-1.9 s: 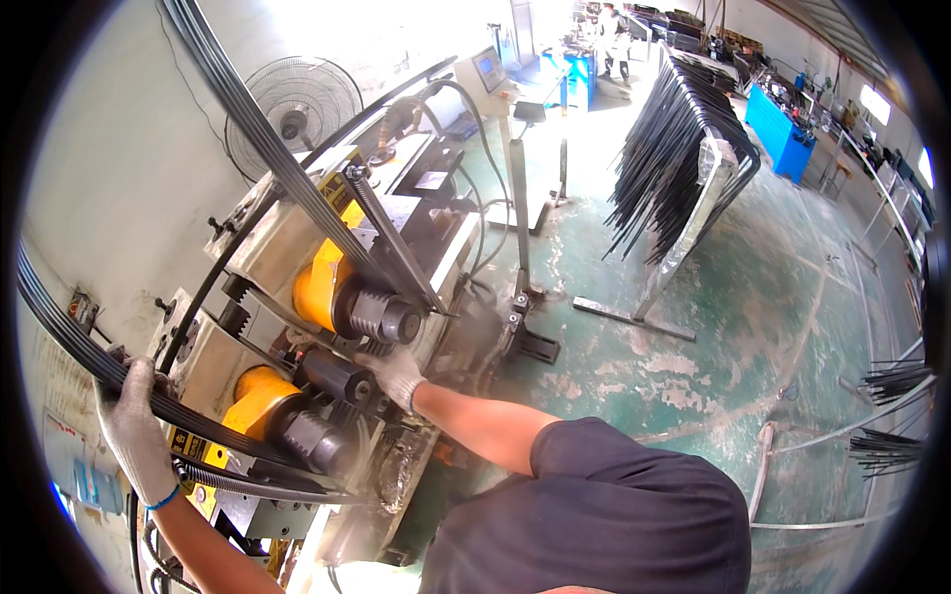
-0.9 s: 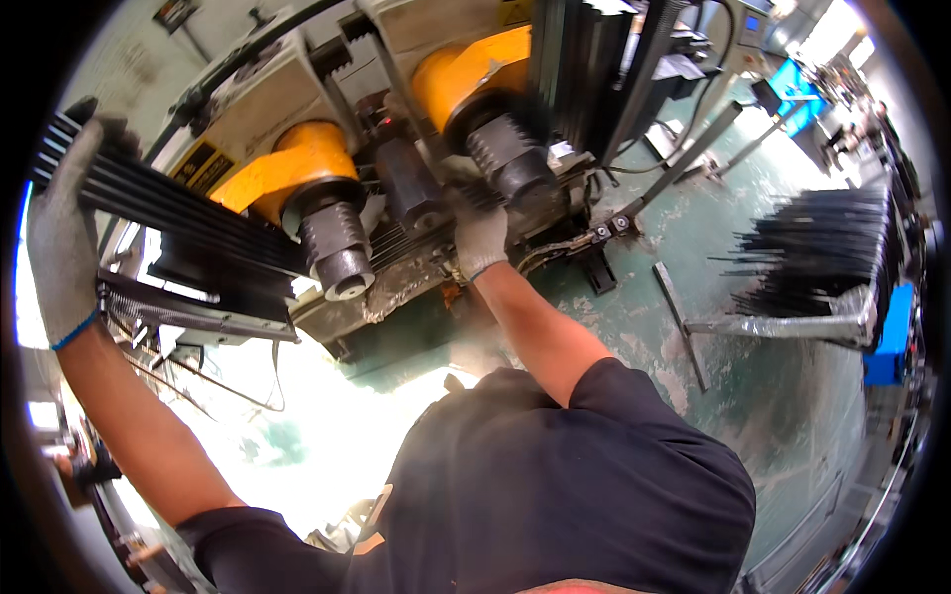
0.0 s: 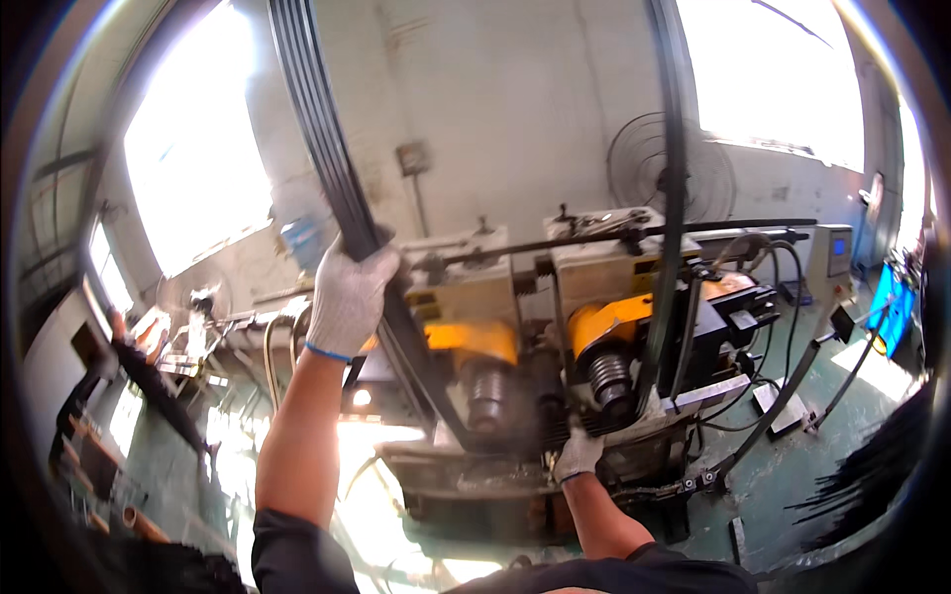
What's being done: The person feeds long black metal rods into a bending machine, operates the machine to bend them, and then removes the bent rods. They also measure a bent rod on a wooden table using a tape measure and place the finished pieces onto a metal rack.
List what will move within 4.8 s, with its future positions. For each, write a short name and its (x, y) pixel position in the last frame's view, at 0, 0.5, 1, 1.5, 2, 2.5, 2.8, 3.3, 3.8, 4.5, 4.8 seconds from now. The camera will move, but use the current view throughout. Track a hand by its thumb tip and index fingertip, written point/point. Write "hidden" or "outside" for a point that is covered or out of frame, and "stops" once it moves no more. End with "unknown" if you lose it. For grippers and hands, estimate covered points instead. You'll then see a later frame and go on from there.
bundle of black metal rods: (535, 443) (510, 551) outside hidden hidden hidden hidden hidden hidden hidden hidden
left hand: (396, 257)/(393, 247) (232, 584)/(223, 575) unknown
right hand: (576, 415)/(587, 409) (548, 464)/(546, 455) outside unknown

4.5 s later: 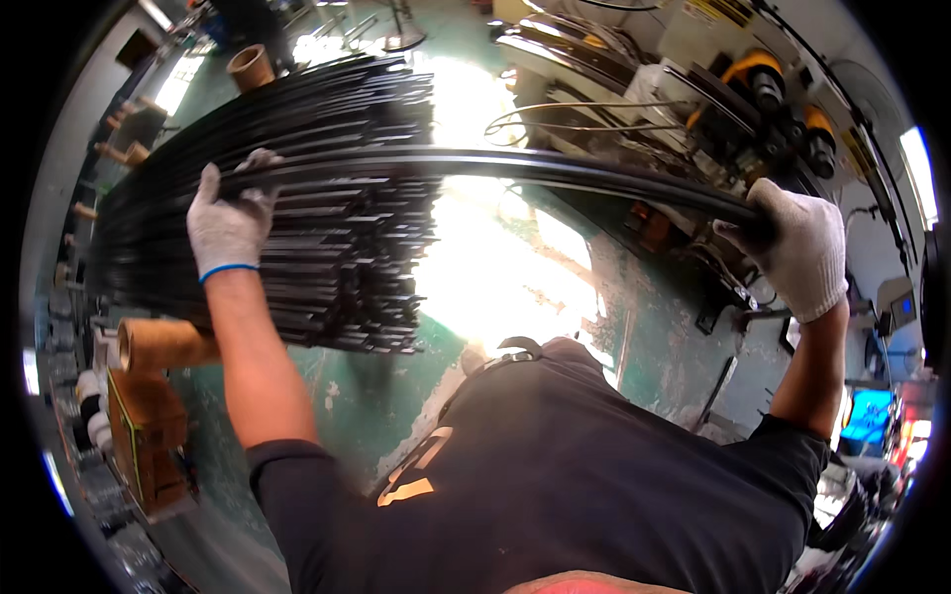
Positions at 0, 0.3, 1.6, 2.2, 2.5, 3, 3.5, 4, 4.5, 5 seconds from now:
bundle of black metal rods: (475, 160) (602, 204) (741, 154) (751, 178) (742, 167) (746, 167) (738, 165) (739, 161) (765, 150) (735, 122)
left hand: (223, 163)/(256, 160) (391, 121)/(413, 114) (636, 18)/(647, 24) (637, 10)/(645, 12) (608, 14)/(611, 17) (633, 39)/(637, 42) (633, 35)/(639, 40) (632, 40)/(637, 45) (629, 33)/(636, 36) (604, 9)/(613, 11)
right hand: (734, 222)/(759, 212) (791, 241)/(801, 243) (780, 142)/(782, 143) (786, 161)/(786, 170) (790, 169)/(782, 179) (795, 166)/(786, 164) (796, 169)/(787, 166) (794, 166)/(781, 165) (781, 182)/(775, 186) (747, 212)/(744, 221)

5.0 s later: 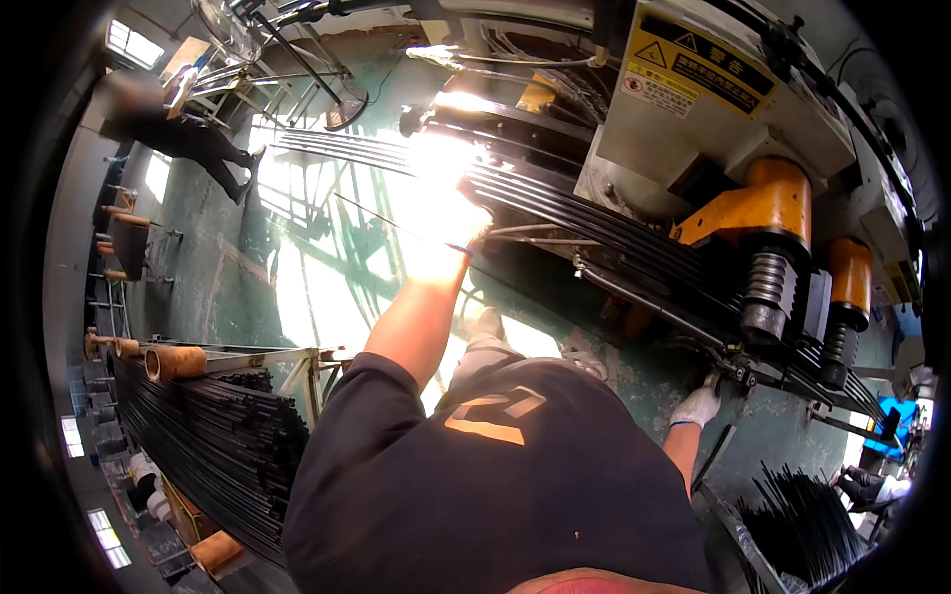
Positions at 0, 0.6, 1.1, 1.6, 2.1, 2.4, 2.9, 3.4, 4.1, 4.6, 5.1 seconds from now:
bundle of black metal rods: (706, 275) (578, 210) (572, 211) (648, 252) (656, 300) (656, 300) (656, 300) (656, 300) (833, 379) (766, 301) (757, 286)
left hand: (457, 152)/(476, 144) (278, 143)/(291, 130) (287, 133)/(303, 129) (275, 134)/(298, 129) (407, 240)/(424, 246) (489, 297)/(499, 288) (505, 257)/(510, 261) (492, 209)/(501, 216) outside unknown
right hand: (717, 369)/(716, 368) (631, 410)/(619, 411) (623, 376)/(614, 383) (603, 383)/(596, 389) (636, 378)/(639, 382) (668, 366)/(670, 365) (609, 442)/(606, 452) (653, 407)/(650, 413) (696, 388)/(695, 387) (803, 350)/(795, 342) (815, 318)/(819, 311)

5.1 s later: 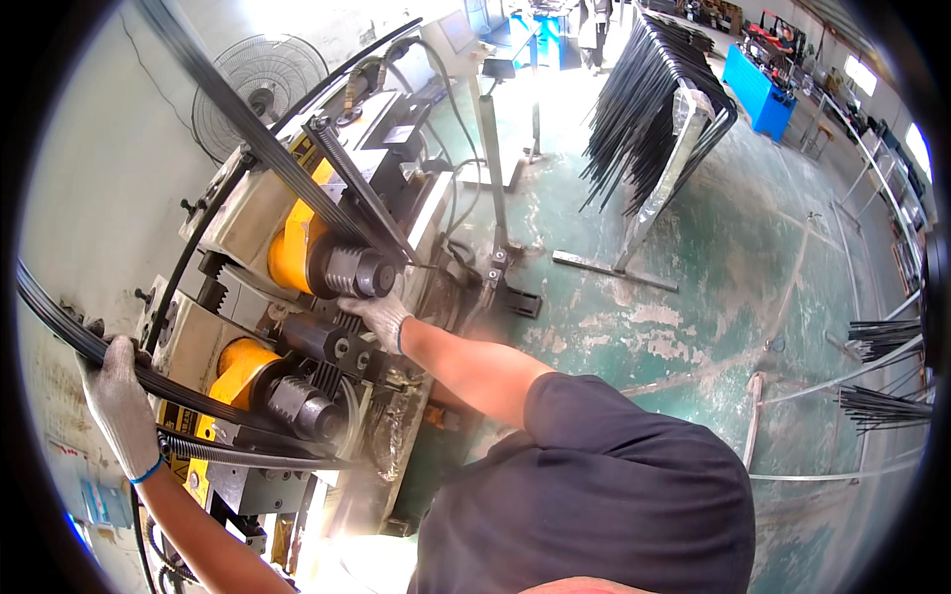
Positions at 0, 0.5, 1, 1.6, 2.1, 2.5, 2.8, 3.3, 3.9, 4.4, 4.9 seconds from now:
bundle of black metal rods: (330, 377) (329, 372) (331, 374) (329, 374) (351, 376) (387, 338) (378, 349) (386, 344) (530, 505) (768, 557) hidden
left hand: (118, 334)/(113, 322) (118, 336)/(111, 325) (118, 338)/(108, 325) (94, 387)/(90, 351) (95, 351)/(84, 325) (122, 365)/(111, 362) (127, 363)/(127, 364) (135, 391)/(135, 398) outside (876, 481)/(877, 481) unknown
right hand: (344, 301)/(347, 284) (344, 302)/(345, 290) (347, 304)/(346, 288) (349, 299)/(348, 296) (383, 315)/(365, 297) (377, 301)/(368, 298) (374, 319)/(364, 299) (406, 304)/(384, 283) (403, 453)/(384, 460) outside unknown

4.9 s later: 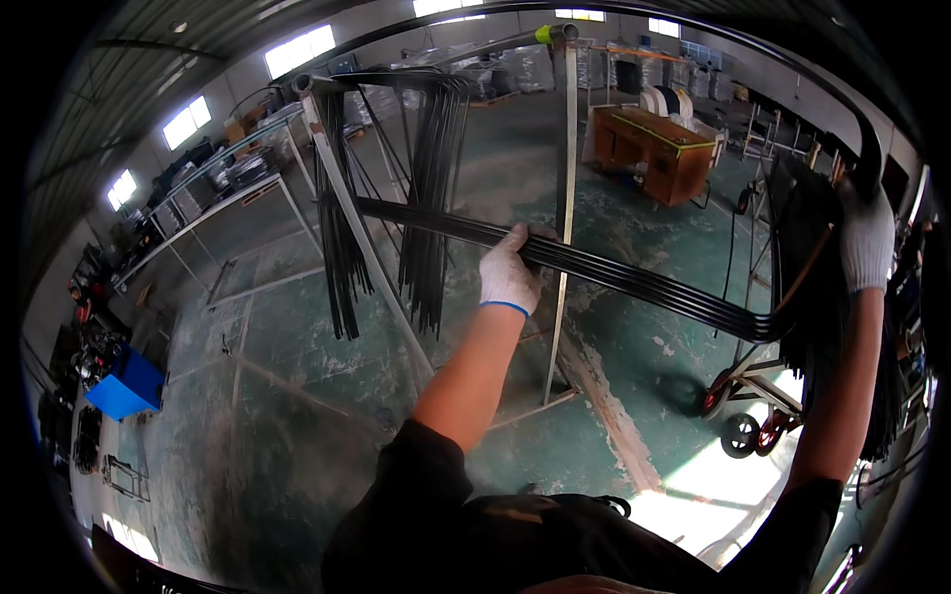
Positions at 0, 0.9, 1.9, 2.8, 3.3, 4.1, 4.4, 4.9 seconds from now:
bundle of black metal rods: (847, 260) (507, 148) hidden hidden hidden hidden hidden hidden
single U-shaped black rod: hidden (733, 182) (704, 129) (706, 179) (707, 169) (691, 154) stops
left hand: (510, 229)/(515, 228) (538, 204)/(564, 194) (670, 164)/(666, 169) (655, 141)/(654, 143) (670, 145)/(667, 144) (664, 145)/(661, 145) (672, 144)/(672, 143) (682, 153)/(681, 154)
right hand: (840, 173)/(845, 175) (727, 72)/(732, 69) (716, 96)/(718, 99) (715, 165)/(717, 170) (717, 161)/(720, 166) (699, 145)/(700, 148) stops

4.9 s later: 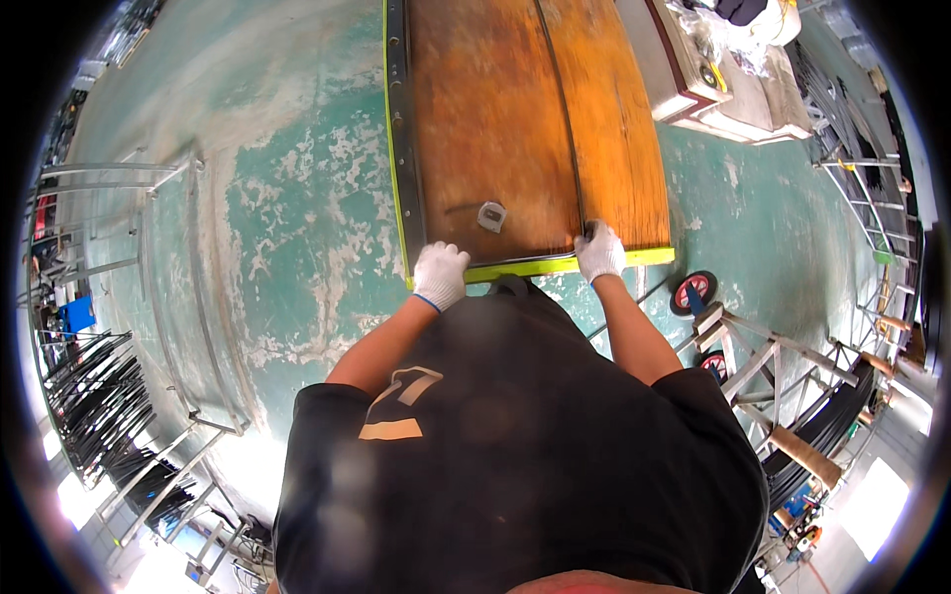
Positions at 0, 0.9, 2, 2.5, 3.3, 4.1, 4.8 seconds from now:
single U-shaped black rod: (520, 258) (464, 222) (511, 257) (513, 258) (510, 260) (516, 248) (516, 248)
small tape measure: (492, 217) (492, 217) (492, 217) (492, 217) (492, 217) (381, 215) (276, 180)
left hand: (458, 270)/(460, 264) (486, 140)/(490, 126) (439, 238)/(445, 223) (460, 264)/(459, 263) (461, 262)/(463, 261) (399, 241)/(391, 202) (296, 194)/(296, 170)
right hand: (582, 236)/(592, 226) (472, 242)/(479, 204) (582, 195)/(588, 185) (583, 232)/(589, 218) (551, 229)/(558, 207) (378, 223)/(390, 216) (279, 187)/(298, 176)

